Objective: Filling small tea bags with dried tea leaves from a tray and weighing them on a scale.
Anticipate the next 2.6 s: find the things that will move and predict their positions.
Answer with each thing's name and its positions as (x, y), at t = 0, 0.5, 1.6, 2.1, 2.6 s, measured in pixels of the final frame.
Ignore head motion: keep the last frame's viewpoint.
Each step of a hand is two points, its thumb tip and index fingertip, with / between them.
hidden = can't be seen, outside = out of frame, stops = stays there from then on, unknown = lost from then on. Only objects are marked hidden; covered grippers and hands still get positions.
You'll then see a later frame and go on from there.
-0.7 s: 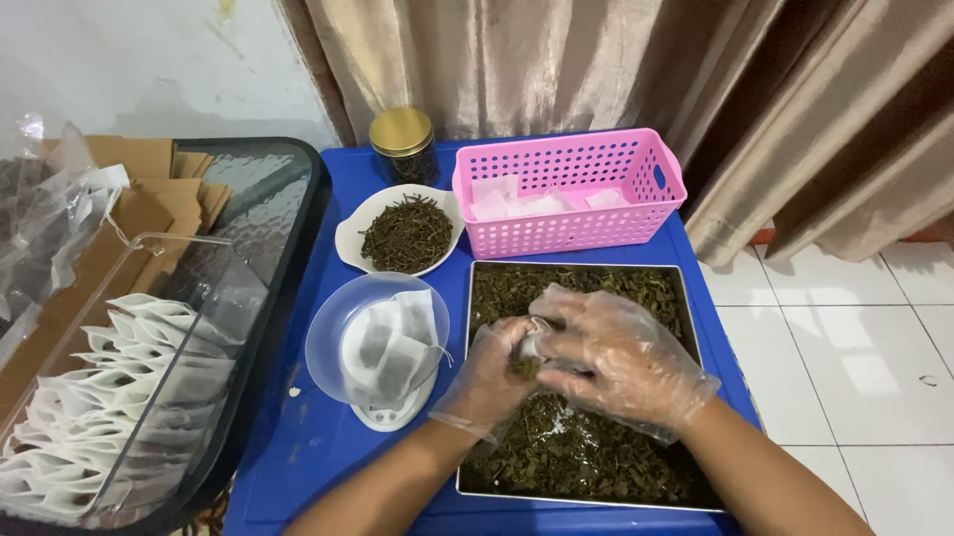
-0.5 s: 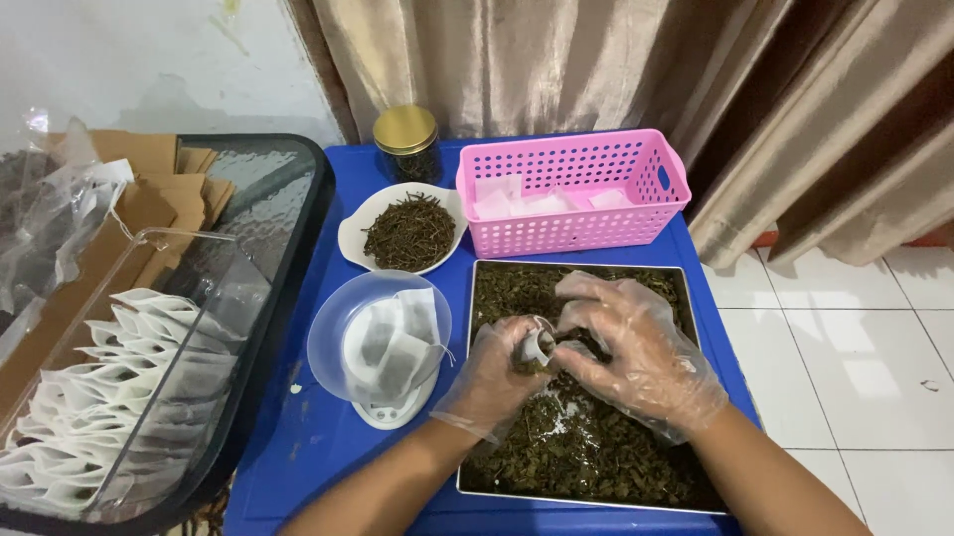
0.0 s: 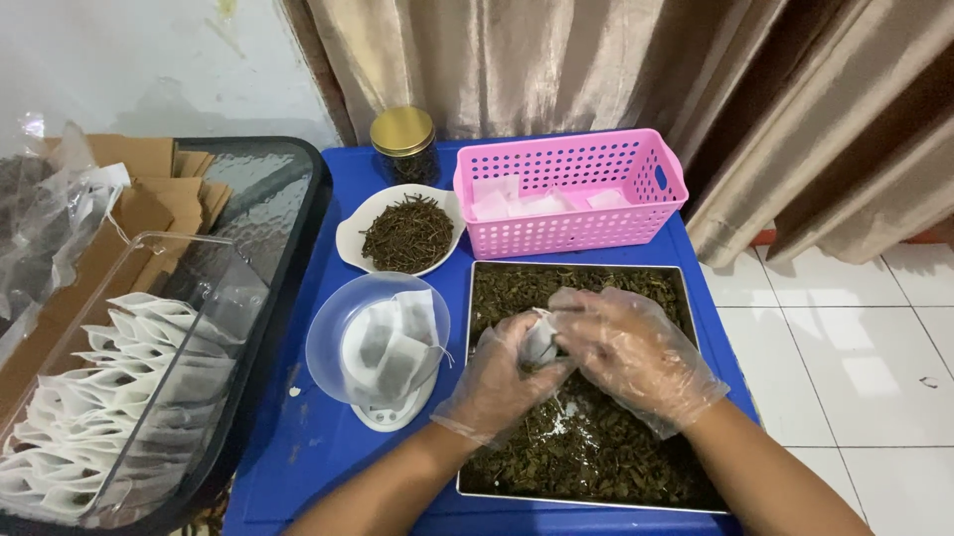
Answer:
small white tea bag: (538, 341) (536, 339) (515, 335) (518, 345) (529, 360)
left hand: (572, 363)/(557, 327) (564, 360)/(555, 342) (541, 341)/(543, 332) (552, 345)/(543, 349) (563, 371)/(551, 355)
right hand: (566, 342)/(569, 345) (576, 327)/(554, 322) (582, 413)/(567, 382) (568, 353)/(556, 352) (556, 360)/(540, 344)

